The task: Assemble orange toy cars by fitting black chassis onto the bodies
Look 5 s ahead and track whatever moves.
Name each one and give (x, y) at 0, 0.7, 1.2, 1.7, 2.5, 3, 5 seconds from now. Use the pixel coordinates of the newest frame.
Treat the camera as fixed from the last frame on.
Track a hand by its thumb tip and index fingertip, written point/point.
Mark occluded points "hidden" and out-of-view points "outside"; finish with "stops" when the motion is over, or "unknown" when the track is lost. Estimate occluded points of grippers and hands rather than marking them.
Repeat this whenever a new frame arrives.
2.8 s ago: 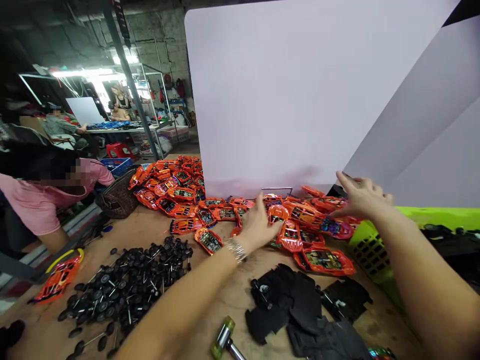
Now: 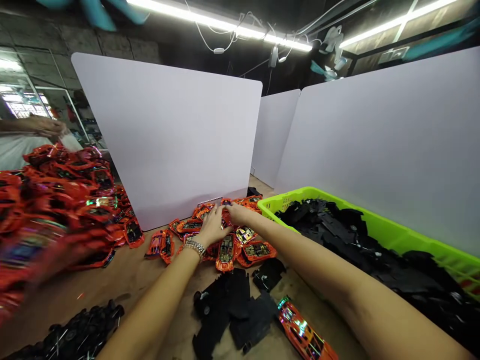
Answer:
left hand: (233, 227)/(227, 206) (81, 260)/(66, 255) (98, 304)/(93, 256) (109, 279)/(101, 239) (243, 212)/(226, 183) (120, 264)/(91, 251) (243, 184)/(221, 170)
right hand: (224, 218)/(224, 213) (120, 297)/(132, 241) (130, 285)/(125, 252) (118, 286)/(113, 249) (244, 205)/(239, 184) (175, 231)/(156, 223) (248, 193)/(241, 183)

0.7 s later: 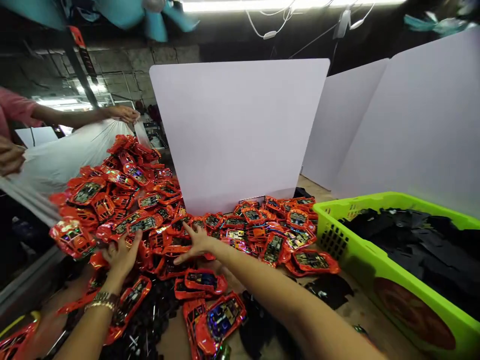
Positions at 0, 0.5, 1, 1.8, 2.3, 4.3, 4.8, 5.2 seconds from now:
left hand: (150, 235)/(140, 229) (162, 272)/(156, 234) (169, 255)/(162, 221) (296, 212)/(275, 179) (178, 244)/(157, 229) (297, 180)/(269, 164) (194, 249)/(179, 228) (85, 317)/(90, 268)
right hand: (178, 271)/(184, 226) (182, 263)/(177, 234) (175, 261)/(170, 230) (295, 204)/(290, 181) (222, 222)/(205, 213) (300, 192)/(291, 180) (220, 235)/(201, 223) (153, 268)/(126, 260)

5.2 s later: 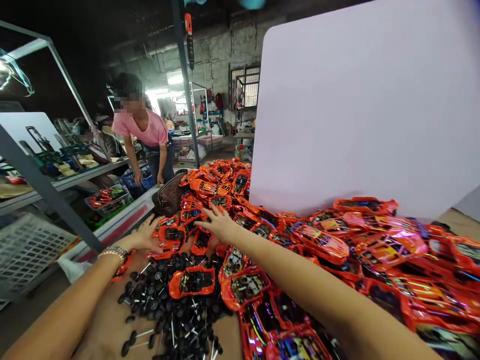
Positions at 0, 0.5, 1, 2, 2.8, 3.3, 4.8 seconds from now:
orange car body with dark interior: (193, 282) (193, 282) (193, 282) (193, 282) (193, 282) (193, 282) (196, 263)
orange car body with gold interior: (247, 287) (247, 287) (247, 287) (247, 287) (247, 287) (247, 287) (238, 274)
left hand: (165, 253)/(169, 218) (184, 249)/(188, 232) (210, 231)/(209, 212) (199, 236)/(201, 211) unknown
right hand: (215, 239)/(196, 223) (215, 246)/(199, 233) (248, 235)/(232, 210) (237, 237)/(229, 207) (226, 241)/(217, 220) (245, 215)/(233, 189) (284, 331)/(255, 282)

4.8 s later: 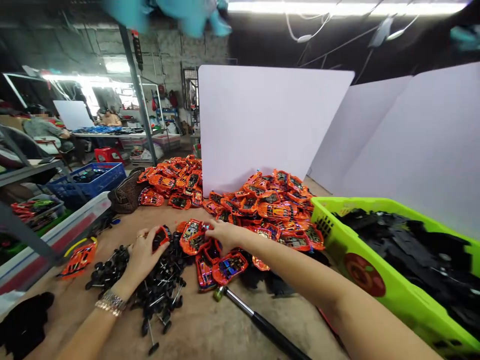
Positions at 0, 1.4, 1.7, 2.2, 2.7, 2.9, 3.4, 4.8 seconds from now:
orange car body with blue interior: (229, 266) (217, 267) (217, 250) (226, 258) (220, 265) (216, 228) hidden hidden
left hand: (166, 239)/(163, 227) (202, 228)/(200, 221) (218, 236)/(217, 227) (217, 171)/(218, 173) (203, 205)/(198, 195) (199, 199)/(197, 191) (190, 228)/(192, 218) (208, 169)/(204, 172)
right hand: (223, 260)/(205, 240) (233, 275)/(208, 257) (221, 261)/(213, 238) (222, 191)/(222, 171) (234, 269)/(216, 258) (228, 231)/(225, 227) (208, 246)/(194, 235) (224, 187)/(222, 186)

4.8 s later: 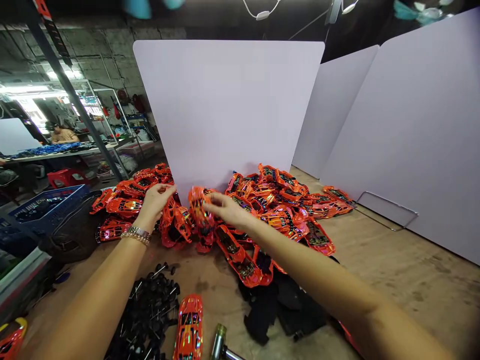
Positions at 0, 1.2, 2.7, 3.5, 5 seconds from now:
black toy car chassis: hidden hidden (281, 312) hidden outside
left hand: (178, 183)/(174, 187) (142, 312)/(151, 289) (258, 327)/(263, 298) unknown
right hand: (202, 205)/(200, 203) (157, 325)/(150, 307) (304, 311)/(296, 309) (258, 229)/(257, 231) outside

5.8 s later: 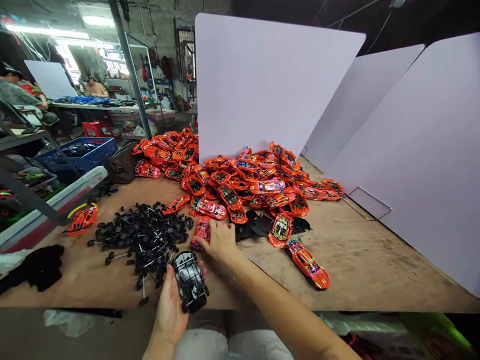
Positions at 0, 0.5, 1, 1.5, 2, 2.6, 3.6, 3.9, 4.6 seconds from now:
black toy car chassis: (191, 281) (191, 274) (222, 260) (231, 264) (231, 266) (238, 288) (229, 275) (228, 277) (224, 280)
orange car body with striped hood: (201, 233) (202, 243) (230, 255) (238, 257) (236, 260) (238, 286) (228, 281) stops
left hand: (173, 264)/(190, 256) (173, 261)/(188, 249) (206, 245)/(227, 237) (213, 244)/(236, 238) unknown
right hand: (195, 236)/(208, 227) (202, 251)/(197, 231) (237, 264)/(228, 240) (248, 271)/(239, 244) (245, 277)/(235, 250) (238, 260)/(233, 253) (232, 280)/(229, 262) (231, 279)/(230, 272) (229, 278)/(228, 274)

